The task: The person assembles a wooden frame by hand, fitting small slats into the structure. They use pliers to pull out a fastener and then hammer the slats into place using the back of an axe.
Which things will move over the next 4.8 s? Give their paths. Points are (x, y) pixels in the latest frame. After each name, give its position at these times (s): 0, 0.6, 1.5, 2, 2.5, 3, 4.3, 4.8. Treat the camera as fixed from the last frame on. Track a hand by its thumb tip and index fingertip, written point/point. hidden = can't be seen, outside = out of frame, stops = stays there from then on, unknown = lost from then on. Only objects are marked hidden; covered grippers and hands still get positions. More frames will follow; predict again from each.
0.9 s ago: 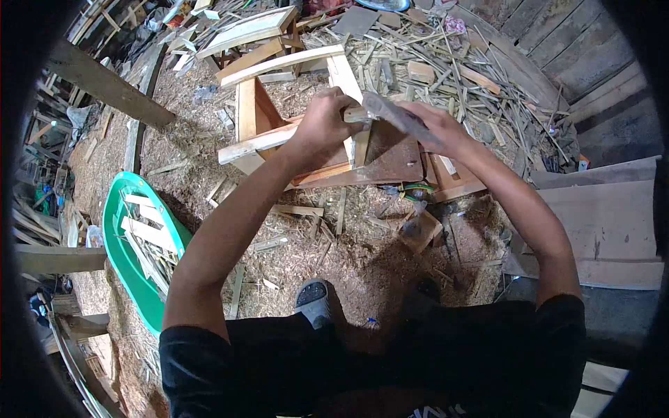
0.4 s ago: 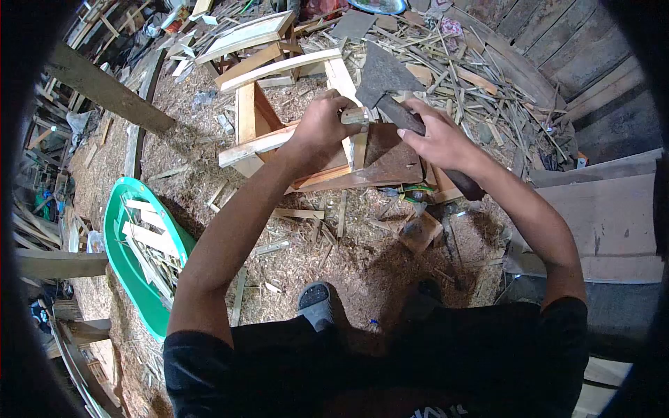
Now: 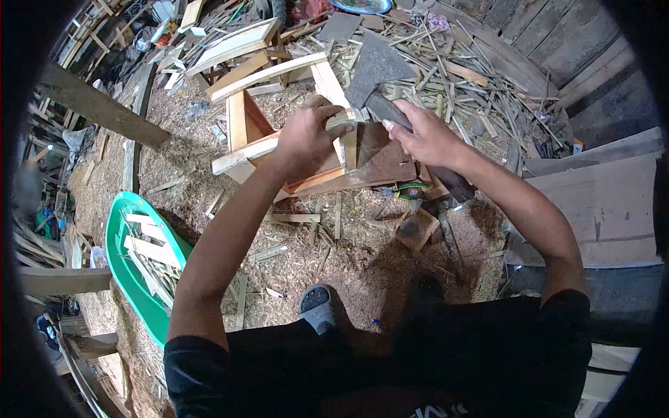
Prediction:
axe with dark wooden handle: (392, 113) (395, 108) (389, 109) (390, 98) (388, 108) (389, 106) (399, 130) (385, 119)
left hand: (351, 130)/(342, 111) (351, 119)/(340, 103) (350, 119)/(340, 106) (352, 119)/(342, 104) (350, 121)/(342, 105) (352, 119)/(344, 106) (349, 123)/(335, 100) (349, 113)/(321, 97)
right hand: (388, 124)/(391, 120) (394, 120)/(391, 98) (393, 121)/(388, 100) (392, 113)/(390, 91) (393, 117)/(389, 94) (393, 118)/(390, 96) (388, 125)/(387, 133) (369, 114)/(372, 120)

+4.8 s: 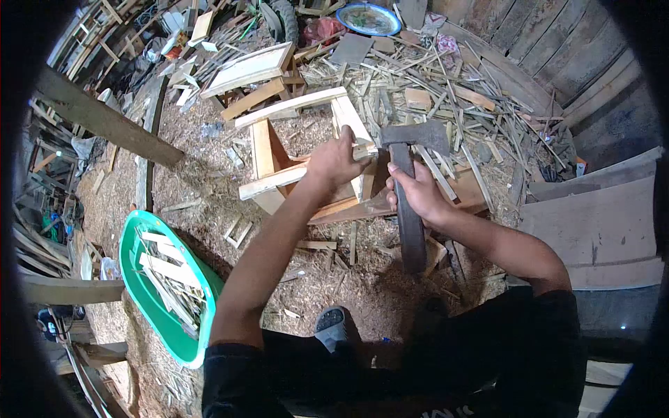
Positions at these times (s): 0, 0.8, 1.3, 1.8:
axe with dark wooden handle: (403, 169) (408, 161) (413, 156) (402, 158)
left hand: (370, 159)/(343, 140) (377, 146)/(351, 113) stops
right hand: (390, 165)/(392, 169) (395, 155)/(396, 161) (399, 147)/(399, 154) (387, 154)/(392, 157)

